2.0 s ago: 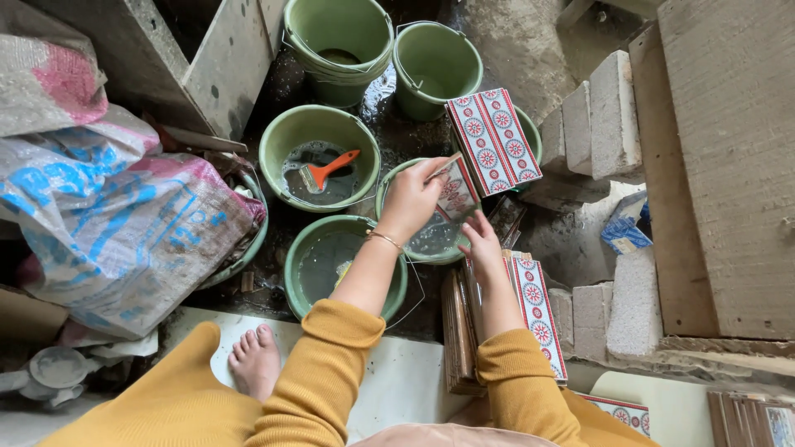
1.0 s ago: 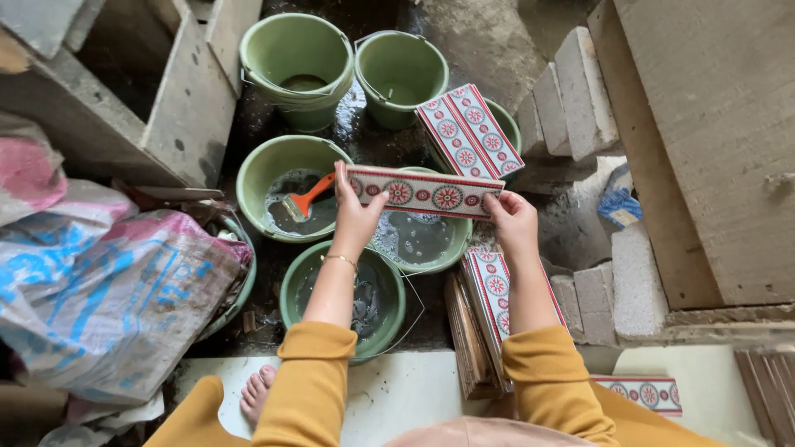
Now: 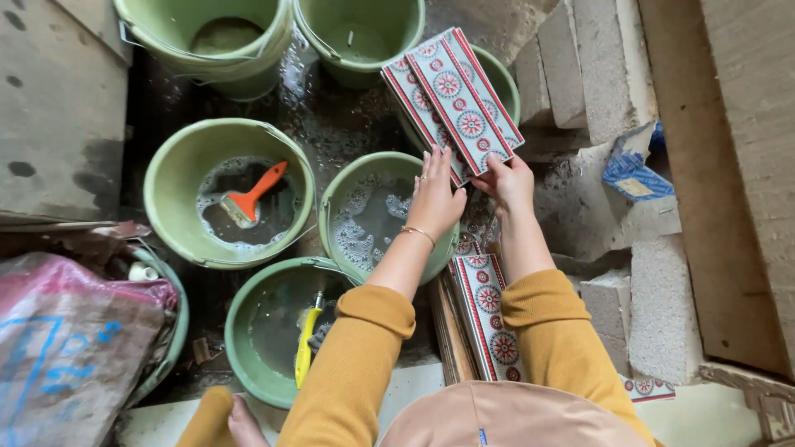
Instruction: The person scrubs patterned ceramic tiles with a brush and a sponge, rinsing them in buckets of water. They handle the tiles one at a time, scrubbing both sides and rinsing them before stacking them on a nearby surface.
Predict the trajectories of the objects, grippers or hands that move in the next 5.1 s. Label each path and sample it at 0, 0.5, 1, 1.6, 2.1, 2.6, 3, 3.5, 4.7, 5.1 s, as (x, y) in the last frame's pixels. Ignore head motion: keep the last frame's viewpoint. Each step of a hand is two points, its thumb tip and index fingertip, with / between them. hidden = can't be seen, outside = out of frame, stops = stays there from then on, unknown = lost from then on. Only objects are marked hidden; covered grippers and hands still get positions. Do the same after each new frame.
red and white patterned ceramic tile: (458, 106) (449, 110) (444, 110) stops
red and white patterned ceramic tile: (494, 320) (494, 320) (494, 320) (494, 320) (494, 320) (493, 331) (501, 345) (429, 287) (174, 177) (142, 172)
orange-handled paintbrush: (251, 199) (251, 199) (251, 199) (251, 199) (251, 199) (251, 199) (251, 199) (251, 199) (264, 211) (266, 195)
left hand: (464, 192)/(448, 149) (471, 196)/(453, 156) (474, 196)/(455, 158) (474, 231)/(461, 193) (493, 327)/(471, 283) (484, 343)/(464, 313) (486, 352)/(474, 325) (383, 277)/(397, 251) (167, 159)/(168, 162) (108, 175)/(103, 163)
right hand: (492, 152)/(496, 151) (482, 159)/(499, 142) (478, 158)/(492, 140) (485, 185)/(483, 183) (466, 269)/(467, 250) (455, 286)/(458, 263) (460, 288)/(471, 264) (487, 182)/(491, 197) (290, 217)/(280, 184) (280, 201)/(279, 188)

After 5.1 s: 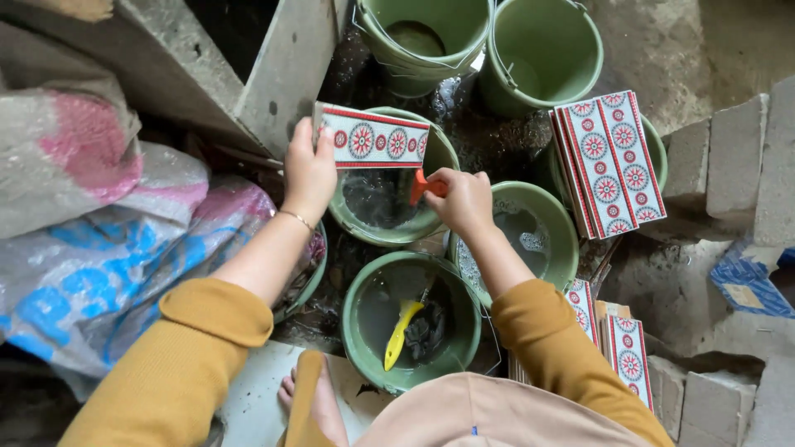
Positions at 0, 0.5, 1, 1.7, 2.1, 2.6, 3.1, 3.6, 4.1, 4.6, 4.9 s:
red and white patterned ceramic tile: (373, 139) (403, 166) (408, 173) (406, 171) (423, 163) (411, 170) (409, 174) (412, 167) (412, 172) (419, 169) (421, 169)
orange-handled paintbrush: (422, 186) (441, 212) (393, 174) (378, 210) (408, 205) (387, 209) (456, 147) (383, 186) (443, 161) (469, 141) (462, 145)
left hand: (329, 131)/(323, 120) (353, 182)/(355, 178) (344, 181)/(370, 183) (323, 179)/(365, 179) (388, 176)/(362, 171) (369, 206)/(361, 198) (369, 204)/(368, 189) (367, 204)/(366, 180) (444, 203)/(435, 161) (443, 220)/(439, 175) (448, 224)/(438, 177)
right hand: (425, 195)/(429, 184) (468, 219)/(472, 189) (409, 179)/(404, 167) (395, 208)/(391, 196) (420, 212)/(418, 200) (385, 217)/(387, 208) (467, 153)/(467, 144) (388, 194)/(391, 184) (450, 165)/(454, 158) (486, 153)/(483, 141) (485, 165)/(478, 148)

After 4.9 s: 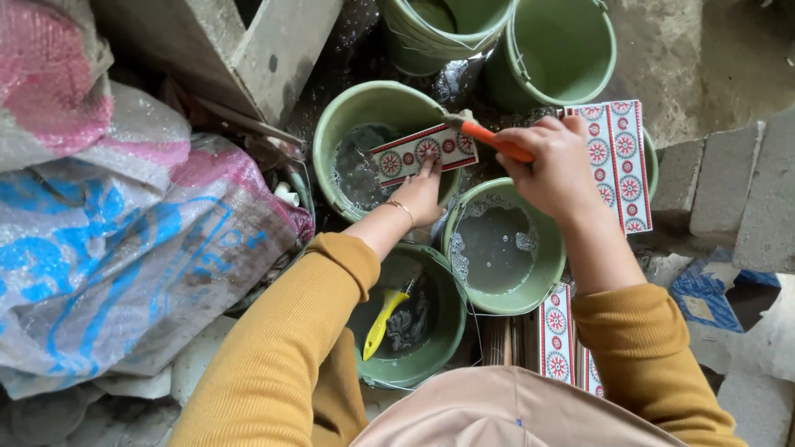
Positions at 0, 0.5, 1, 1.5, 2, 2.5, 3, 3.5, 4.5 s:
red and white patterned ceramic tile: (422, 153) (410, 153) (413, 150) (414, 154) (416, 150) (417, 131) (377, 130) (378, 126) (382, 124)
orange-handled paintbrush: (482, 134) (437, 152) (376, 178) (463, 136) (479, 160) (465, 159) (410, 179) (428, 151) (466, 148)
left hand: (443, 215)/(437, 164) (396, 201)/(383, 155) (350, 185)/(352, 148) (354, 186)/(358, 154) (362, 188)/(366, 159) (444, 123)/(404, 115) (374, 129)/(380, 98) (372, 105)/(376, 103) (392, 134)/(386, 110)
right hand: (499, 159)/(497, 140) (445, 155)/(447, 146) (368, 187)/(370, 174) (475, 147)/(479, 135) (490, 172)/(494, 162) (483, 176)/(488, 158) (415, 194)/(419, 181) (464, 166)/(463, 157) (498, 180)/(500, 166)

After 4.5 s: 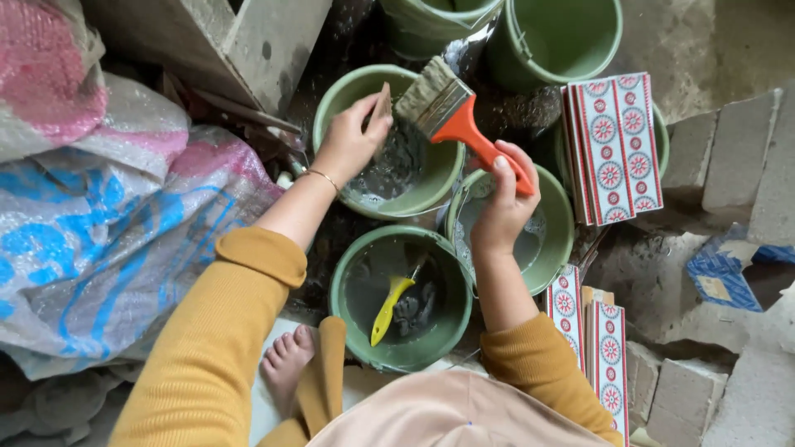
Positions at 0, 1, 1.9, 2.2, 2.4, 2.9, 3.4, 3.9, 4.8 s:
red and white patterned ceramic tile: (380, 109) (369, 135) (376, 131) (371, 124) (366, 129) (372, 134) (365, 133) (365, 132) (381, 134)
orange-handled paintbrush: (463, 127) (426, 151) (416, 159) (408, 151) (409, 143) (401, 166) (399, 173) (404, 169) (434, 168)
left hand: (390, 118)/(384, 95) (361, 141)/(366, 121) (375, 106)/(371, 115) (375, 104)/(371, 114) (362, 102)/(359, 112) (372, 112)/(368, 122) (361, 107)/(366, 128) (362, 103)/(364, 124) (344, 122)/(353, 129)
right hand: (496, 158)/(499, 143) (445, 162)/(445, 150) (433, 174)/(436, 162) (434, 165)/(432, 153) (421, 154)/(424, 143) (401, 176)/(405, 164) (436, 195)/(429, 182) (441, 196)/(435, 183) (481, 186)/(475, 177)

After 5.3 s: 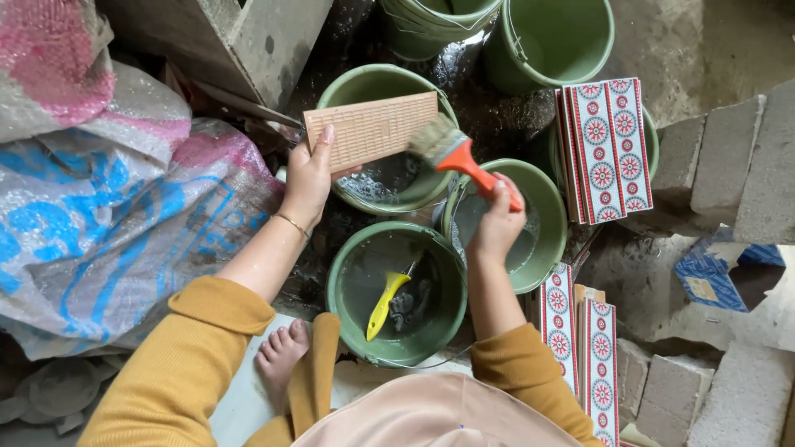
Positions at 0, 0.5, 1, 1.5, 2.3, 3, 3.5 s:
red and white patterned ceramic tile: (371, 130) (364, 140) (374, 144) (374, 130) (381, 138) (390, 150) (375, 142)
orange-handled paintbrush: (461, 159) (437, 158) (471, 142) (420, 157) (405, 163) (382, 186) (416, 171)
left hand: (328, 126)/(338, 129) (318, 134)/(329, 137) (326, 138)/(336, 141) (349, 138)/(352, 147) (358, 142)/(362, 147) (345, 132)/(373, 146) (339, 130)/(353, 130)
right hand: (498, 185)/(496, 175) (473, 182)/(475, 172) (479, 173)/(485, 159) (440, 201)/(440, 189) (418, 209)/(418, 198) (407, 232)/(404, 222) (450, 207)/(448, 197)

